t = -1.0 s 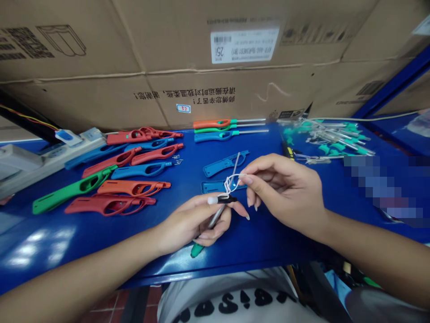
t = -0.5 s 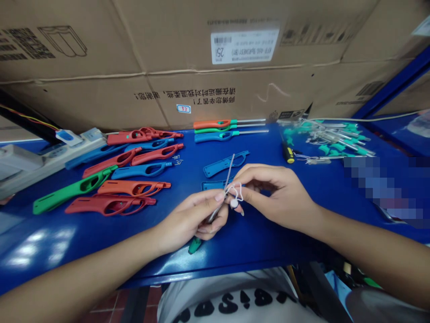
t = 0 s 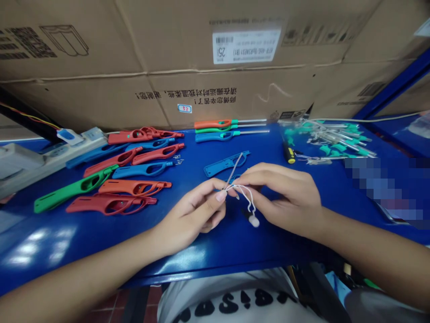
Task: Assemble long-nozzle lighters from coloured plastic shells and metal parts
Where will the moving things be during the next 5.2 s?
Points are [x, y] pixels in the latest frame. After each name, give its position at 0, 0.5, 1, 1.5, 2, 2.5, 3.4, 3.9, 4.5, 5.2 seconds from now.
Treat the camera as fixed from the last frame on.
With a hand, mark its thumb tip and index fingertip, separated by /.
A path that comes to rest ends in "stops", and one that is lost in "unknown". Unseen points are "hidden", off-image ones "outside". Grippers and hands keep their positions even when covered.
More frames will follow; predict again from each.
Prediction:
metal nozzle tube with green tip: [208, 214] [210, 203] [209, 203] [208, 204] [209, 205] [208, 205] [201, 195] [195, 191] [202, 198] [203, 199]
black piezo igniter with white wires: [253, 217] [270, 199] [271, 197] [278, 211] [278, 216] [277, 206] [256, 205] [247, 175] [253, 178] [252, 180]
left hand: [227, 191]/[233, 200] [229, 197]/[236, 205] [228, 197]/[234, 205] [228, 203]/[231, 208] [226, 204]/[229, 209] [226, 204]/[230, 210] [218, 190]/[227, 186] [212, 182]/[219, 183] [222, 196]/[228, 188] [220, 196]/[226, 197]
right hand: [241, 190]/[234, 192] [241, 189]/[237, 195] [241, 190]/[237, 191] [244, 198]/[238, 198] [248, 199]/[237, 200] [248, 197]/[238, 199] [241, 197]/[234, 172] [237, 178]/[237, 170] [240, 178]/[238, 183] [238, 181]/[239, 187]

